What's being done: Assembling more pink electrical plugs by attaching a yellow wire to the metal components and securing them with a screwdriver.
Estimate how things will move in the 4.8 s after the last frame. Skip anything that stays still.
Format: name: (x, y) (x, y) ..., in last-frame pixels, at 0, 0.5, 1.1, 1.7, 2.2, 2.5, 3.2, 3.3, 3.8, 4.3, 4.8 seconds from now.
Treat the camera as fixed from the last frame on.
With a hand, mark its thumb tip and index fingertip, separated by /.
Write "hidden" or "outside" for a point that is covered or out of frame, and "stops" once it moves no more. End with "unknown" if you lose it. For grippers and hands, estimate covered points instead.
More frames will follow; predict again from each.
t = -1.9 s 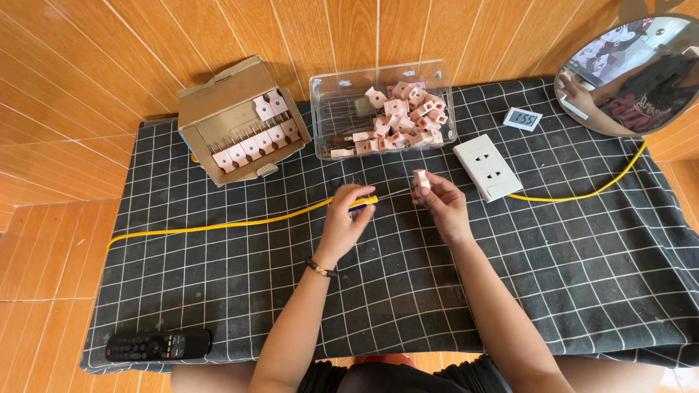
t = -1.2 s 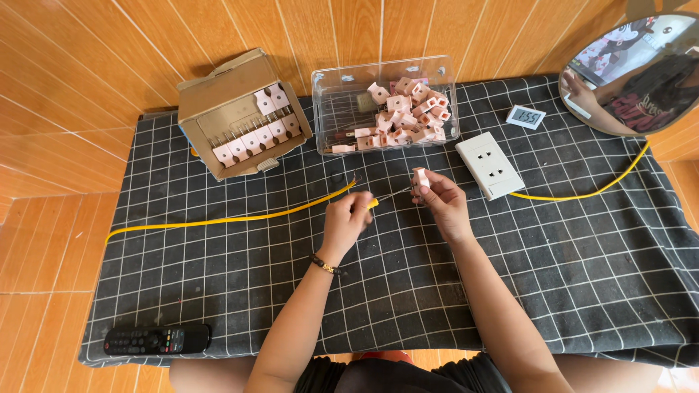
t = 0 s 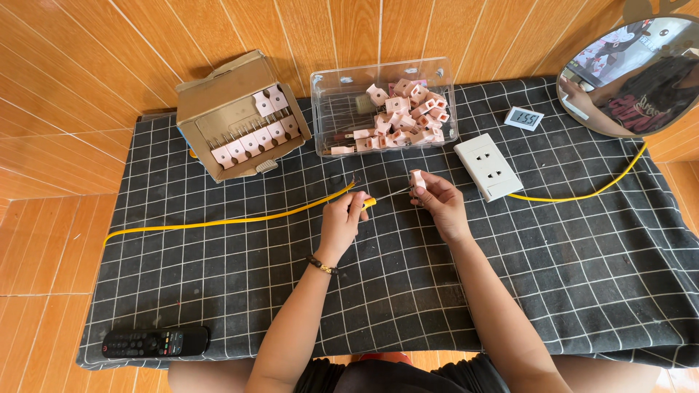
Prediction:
pink plug housing: (417, 181) (418, 180) (419, 179) (421, 181) (419, 181) (415, 181) (435, 181) (438, 182) (442, 187) (440, 178) (440, 178)
pink plug cover half: hidden hidden hidden hidden (409, 179) (392, 171) stops
metal plug prong: hidden hidden hidden hidden hidden hidden (410, 202) (410, 202) (410, 202) (411, 200) (435, 180)
right hand: (417, 188)/(420, 171) (413, 189)/(420, 172) (411, 189)/(424, 170) (411, 192)/(427, 174) (410, 192)/(425, 176) (416, 184)/(416, 174) (444, 173)/(446, 167) (447, 173)/(449, 168) (430, 186)/(429, 177) (410, 199)/(410, 195) (438, 184)/(429, 175)

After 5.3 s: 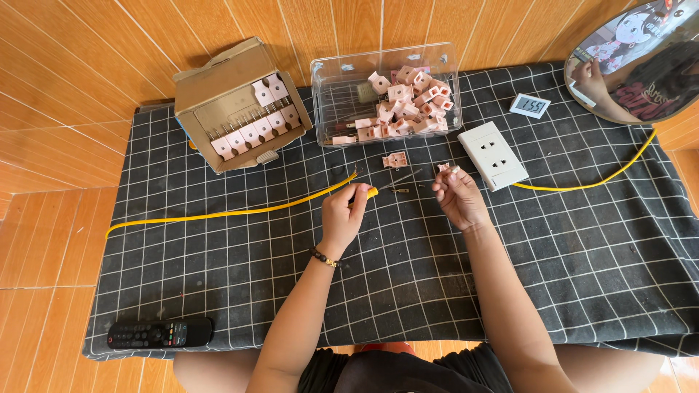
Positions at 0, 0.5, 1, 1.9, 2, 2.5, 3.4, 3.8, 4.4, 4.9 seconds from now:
yellow-handled screwdriver: (374, 192) (384, 197) (388, 199) (390, 196) (390, 197) (385, 197) (381, 200) (379, 201) (384, 203) (397, 223)
metal plug prong: (453, 171) (449, 180) (446, 185) (439, 188) (438, 189) (435, 190) (431, 192) (429, 195) (433, 190) (418, 197)
left hand: (364, 187)/(371, 192) (387, 200)/(384, 193) (390, 204)/(388, 194) (384, 201)/(393, 193) (383, 200)/(393, 196) (381, 199)/(388, 190) (375, 192)/(381, 198) (372, 190)/(377, 198) (381, 195)/(384, 200) (398, 227)/(399, 220)
right hand: (449, 173)/(443, 170) (457, 168)/(447, 176) (454, 169)/(445, 175) (439, 173)/(434, 183) (435, 174)/(432, 183) (432, 176)/(429, 183) (427, 178)/(425, 185) (425, 179)/(422, 185) (428, 173)/(429, 184) (416, 200)/(422, 196)

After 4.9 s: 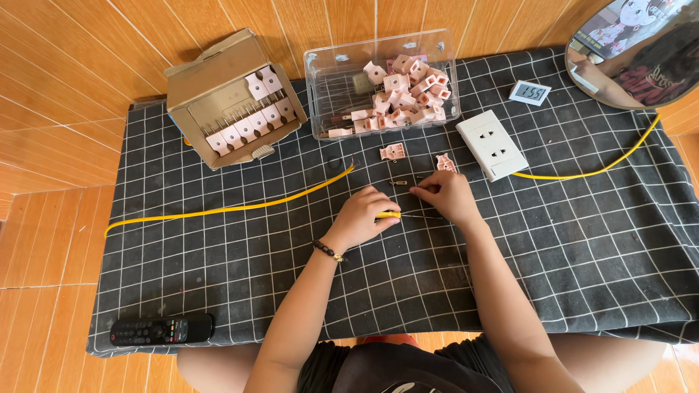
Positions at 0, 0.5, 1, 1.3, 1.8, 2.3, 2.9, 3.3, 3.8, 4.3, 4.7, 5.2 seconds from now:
yellow-handled screwdriver: (395, 215) (397, 216) (394, 212) (388, 196) (384, 204) (381, 197) (381, 192) (378, 184) stops
metal plug prong: (399, 182) (399, 182) (404, 176) (421, 169) (406, 194) (398, 195) (394, 191) (426, 168) stops
left hand: (396, 219)/(397, 212) (397, 222)/(397, 213) (394, 217)/(395, 211) (386, 200)/(389, 193) (396, 202)/(397, 196) (392, 198)/(391, 189) (392, 198)/(393, 184) (379, 191)/(384, 172) (376, 191)/(379, 181) (371, 189)/(377, 180) (370, 187)/(378, 178) (373, 189)/(376, 174)
right hand: (414, 192)/(420, 188) (406, 188)/(408, 172) (413, 177)/(411, 175) (432, 170)/(435, 161) (408, 190)/(408, 183) (404, 193)/(402, 186) (396, 192)/(395, 186) (430, 166)/(427, 161) stops

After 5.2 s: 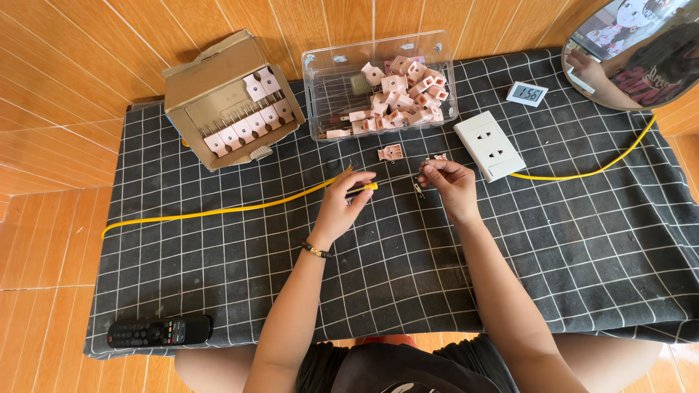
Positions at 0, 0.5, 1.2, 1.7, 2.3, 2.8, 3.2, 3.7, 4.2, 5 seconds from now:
yellow-handled screwdriver: (374, 186) (371, 189) (372, 187) (393, 207) (401, 221) (401, 221) (401, 221) (401, 221) (401, 221) (360, 185)
metal plug prong: (422, 169) (420, 169) (421, 169) (452, 152) (441, 156) (421, 169) (408, 185) (403, 190) (416, 173) (416, 171)
yellow wire: (228, 210) (228, 210) (228, 210) (228, 210) (228, 210) (236, 216) (250, 217) (252, 216) stops
left hand: (371, 189)/(374, 174) (364, 182)/(370, 185) (374, 190)/(375, 179) (393, 209)/(394, 200) (354, 178)/(349, 169) (370, 190)/(371, 183) (390, 204)/(395, 194) (390, 207)/(396, 199) (398, 226)/(391, 210) (355, 186)/(351, 178)
right hand: (425, 165)/(423, 163) (422, 167)/(421, 164) (425, 166)/(422, 163) (454, 151)/(452, 149) (442, 155)/(442, 152) (422, 169)/(423, 166) (412, 180)/(409, 176) (406, 184)/(402, 179) (419, 171)/(414, 168) (421, 169)/(420, 166)

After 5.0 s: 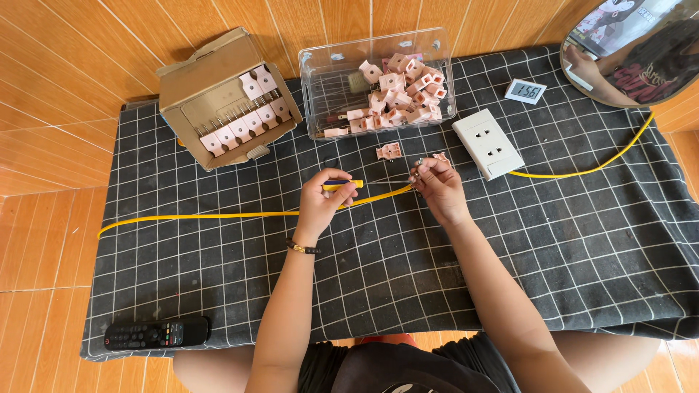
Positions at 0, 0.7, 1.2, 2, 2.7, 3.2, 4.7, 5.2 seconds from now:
yellow-handled screwdriver: (359, 183) (363, 184) (365, 188) (364, 186) (355, 178) hidden (346, 193) (346, 193)
metal plug prong: hidden hidden hidden hidden hidden hidden (416, 190) (413, 176)
metal plug prong: (416, 169) (412, 172) (413, 172) (413, 172) (413, 170) (412, 171) (404, 167) (402, 159)
left hand: (354, 184)/(351, 177) (362, 187)/(364, 181) (357, 184)/(362, 177) (354, 181)/(354, 167) (353, 181)/(354, 170) (375, 193)/(377, 189) (385, 203)/(387, 196) (384, 202)/(394, 186)
right hand: (421, 167)/(419, 163) (414, 169)/(414, 166) (413, 168)/(413, 165) (411, 171)/(411, 169) (415, 167)/(413, 165) (413, 170)/(411, 168) (417, 192)/(418, 188) (420, 174)/(418, 170)

